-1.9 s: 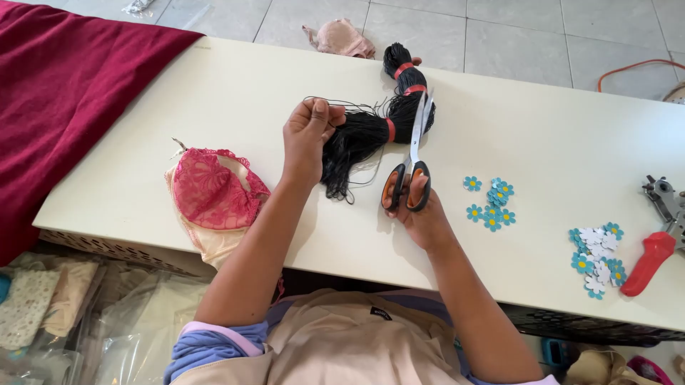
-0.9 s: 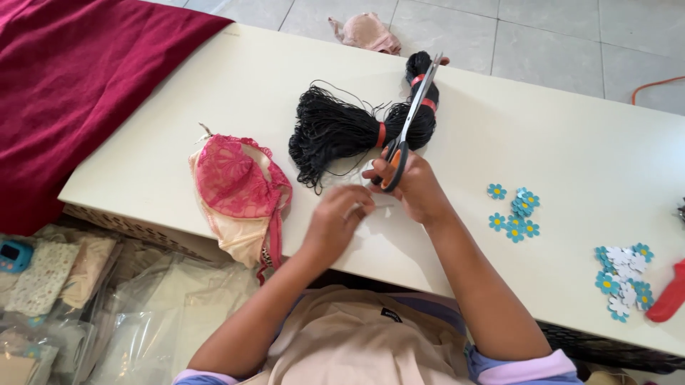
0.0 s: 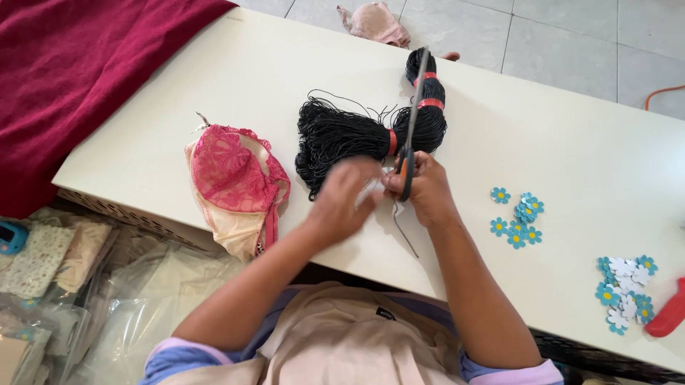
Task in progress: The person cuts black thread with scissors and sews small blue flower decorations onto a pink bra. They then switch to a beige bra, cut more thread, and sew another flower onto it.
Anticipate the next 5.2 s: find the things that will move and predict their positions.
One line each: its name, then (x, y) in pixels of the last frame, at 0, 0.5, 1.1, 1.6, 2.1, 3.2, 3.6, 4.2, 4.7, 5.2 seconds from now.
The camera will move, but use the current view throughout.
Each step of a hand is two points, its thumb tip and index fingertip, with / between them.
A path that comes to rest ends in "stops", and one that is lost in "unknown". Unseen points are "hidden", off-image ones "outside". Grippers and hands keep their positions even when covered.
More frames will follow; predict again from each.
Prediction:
scissors with black and orange handles: (411, 137) (432, 131) (443, 129) (445, 125) (462, 121) (418, 106) (418, 111) (417, 151) (412, 170) (403, 159)
bundle of black thread with red ties: (385, 137) (388, 136) (392, 137) (397, 135) (377, 121) stops
short length of black thread: (397, 222) (410, 212) (411, 206) (409, 198) (409, 149) (373, 138) (371, 143) (352, 125) (357, 128) (359, 131)
left hand: (381, 194)/(382, 175) (371, 145)/(376, 134) (391, 155)/(384, 153) (399, 151)/(391, 145) (369, 132)/(372, 126) (355, 126)/(358, 128) (357, 134)/(356, 129) (354, 116)/(356, 114) (357, 121)/(361, 118) (361, 128)/(360, 126)
right hand: (383, 182)/(398, 164) (399, 175)/(412, 162) (408, 166)/(418, 154) (406, 165)/(420, 152) (420, 146)/(439, 142) (390, 134)/(399, 127) (389, 145)/(401, 133) (395, 198)/(428, 182) (419, 216)/(449, 186) (410, 196)/(437, 166)

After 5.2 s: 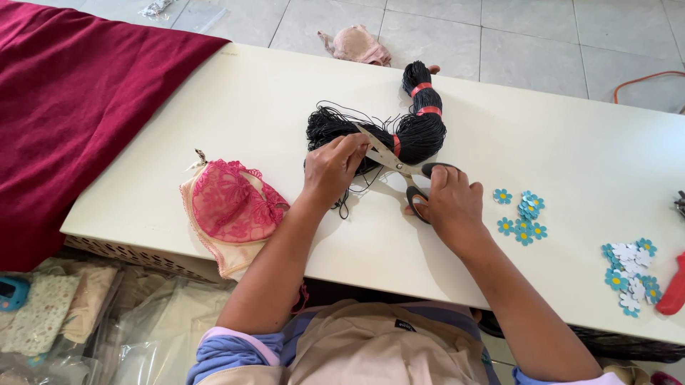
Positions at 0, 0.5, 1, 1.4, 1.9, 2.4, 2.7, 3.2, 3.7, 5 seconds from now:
scissors with black and orange handles: (405, 170) (400, 157) (391, 153) (387, 154) (387, 152) (399, 146) (522, 126) (561, 160) (563, 161) (565, 163)
short length of black thread: (364, 149) (357, 142) (357, 144) (356, 143) (354, 142) (316, 149) (346, 161) (390, 152) (412, 152) (469, 235)
left hand: (366, 146)/(365, 144) (357, 137)/(363, 135) (360, 142)/(363, 139) (357, 138)/(362, 139) (359, 138)/(359, 138) (319, 122)/(321, 123) (363, 141)/(364, 143) (412, 158)/(408, 160) (422, 152)/(412, 156) (421, 215)/(420, 211)
right hand: (416, 205)/(438, 173) (416, 189)/(436, 150) (412, 184)/(424, 141) (410, 184)/(422, 142) (404, 181)/(420, 144) (419, 185)/(440, 146) (508, 152)/(546, 140) (559, 177)/(575, 176) (560, 177)/(578, 170) (524, 262)/(516, 257)

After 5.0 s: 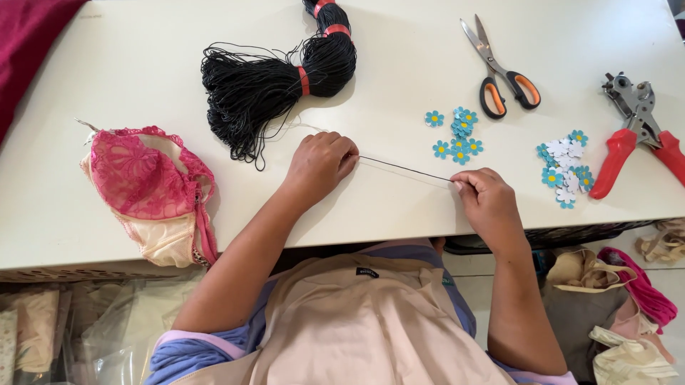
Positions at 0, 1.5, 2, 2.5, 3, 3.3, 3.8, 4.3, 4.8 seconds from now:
bundle of black thread with red ties: (295, 80) (293, 80) (310, 69) stops
short length of black thread: (405, 168) (441, 187) (440, 188) (411, 186) (408, 173) (405, 164) (402, 150) (391, 137) (404, 147)
small blue flower decoration: (441, 149) (441, 149) (424, 152) (402, 169) (408, 140) (393, 134) stops
left hand: (352, 159)/(351, 154) (290, 119)/(270, 75) (360, 126)/(369, 83) (393, 172)/(398, 157) (390, 142)/(387, 121) (379, 138)/(381, 135) (378, 136)/(376, 139) (384, 138)/(377, 143) (383, 140)/(381, 140)
right hand: (462, 182)/(454, 179) (425, 173)/(424, 175) (428, 178)/(423, 183) (402, 184)/(405, 186) (409, 142)/(409, 143) (394, 136)/(394, 136) (388, 130)/(392, 132) stops

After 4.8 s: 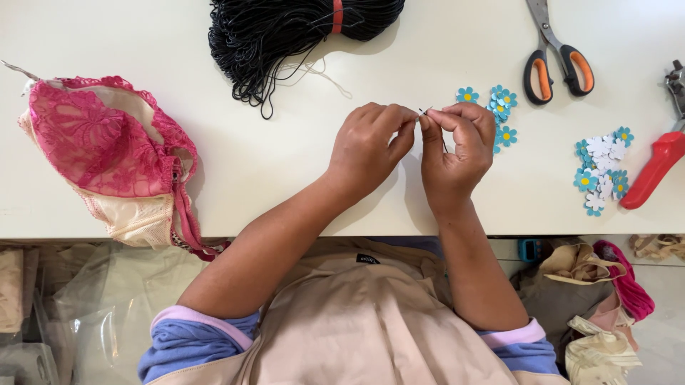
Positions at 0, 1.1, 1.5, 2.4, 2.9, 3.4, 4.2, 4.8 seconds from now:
short length of black thread: (439, 136) hidden hidden hidden hidden hidden (354, 128) (325, 135)
small blue flower decoration: (423, 111) (420, 122) (421, 124) (417, 126) (369, 133) (319, 140) (344, 140) hidden
pink lace and cream bra: (110, 158) (110, 158) (110, 158) (110, 158) (110, 158) (110, 158) (110, 158) (147, 166)
left hand: (412, 121)/(410, 122) (412, 115)/(414, 107) (414, 118)/(417, 112) (417, 121)/(417, 121) (375, 122)/(383, 126) (307, 133)/(298, 135) (256, 172)/(244, 152) (206, 213)/(198, 211)
right hand: (427, 112)/(430, 114) (433, 121)/(428, 122) (430, 121)/(429, 123) (420, 121)/(423, 111) (386, 122)/(388, 119) (329, 138)/(321, 133) (345, 121)/(342, 124) (278, 157)/(276, 149)

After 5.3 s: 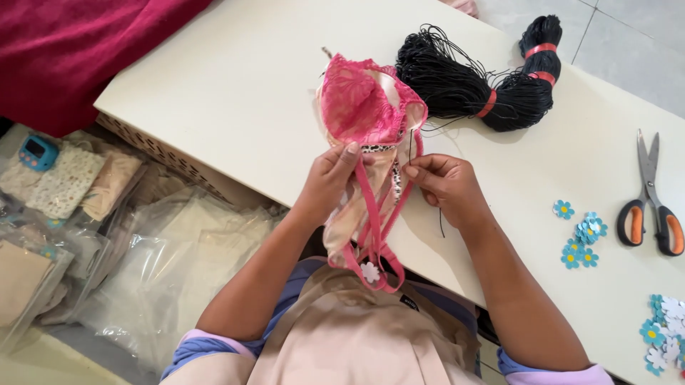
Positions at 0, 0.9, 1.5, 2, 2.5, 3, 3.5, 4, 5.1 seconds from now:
short length of black thread: (420, 179) (412, 173) (407, 161) (439, 149) (436, 160) (437, 155) (435, 159) (436, 164) (455, 147)
small blue flower decoration: hidden hidden hidden hidden (433, 166) (423, 174) (425, 176) (421, 181) (421, 182)
pink lace and cream bra: (367, 139) (364, 136) (368, 136) (355, 130) stops
left hand: (353, 141)/(358, 165) (396, 170)/(398, 164) (387, 130)/(385, 127) (456, 125)/(458, 112) (447, 123)/(451, 118) (446, 122)/(448, 125) (450, 131)/(450, 114) (452, 137)/(454, 118) (453, 149)/(454, 154)
right hand: (409, 169)/(408, 170) (407, 175)/(409, 171) (418, 159)/(417, 152) (477, 154)/(473, 136) (463, 150)/(459, 140) (435, 155)/(432, 157) (440, 154)/(442, 146) (457, 142)/(457, 139) (466, 142)/(461, 138)

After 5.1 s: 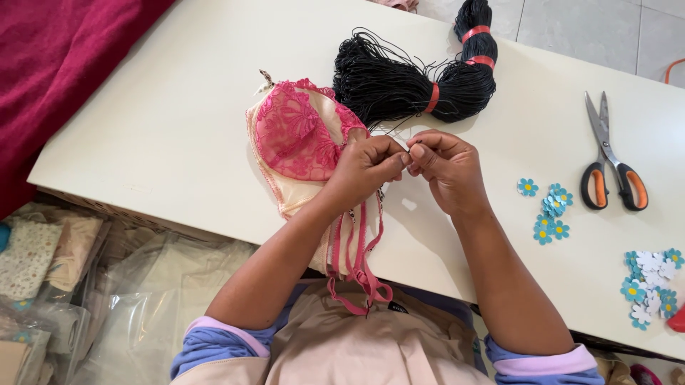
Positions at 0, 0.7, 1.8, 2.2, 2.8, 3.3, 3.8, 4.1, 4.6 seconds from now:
short length of black thread: (406, 153) (410, 154) (373, 179) (367, 181) (367, 184) (362, 190) (364, 191) (366, 190) (366, 184)
small blue flower decoration: (380, 195) hidden (377, 198) (373, 199) (372, 201) (369, 206) (368, 202) (371, 205) (373, 217)
pink lace and cream bra: (305, 154) (305, 154) (308, 168) stops
left hand: (404, 157)/(406, 162) (408, 155)/(413, 167) (373, 185)/(372, 187) (364, 191)/(363, 190) (366, 192)/(366, 187) (360, 197)/(360, 190) (359, 194)/(354, 190) (362, 193)/(358, 190) (363, 191)/(362, 185)
right hand: (416, 146)/(411, 142) (418, 145)/(419, 147) (379, 182)/(378, 183) (373, 185)/(373, 180) (369, 182)/(368, 177) (362, 188)/(360, 183) (364, 185)/(365, 186) (367, 184)/(367, 192) (369, 178)/(365, 185)

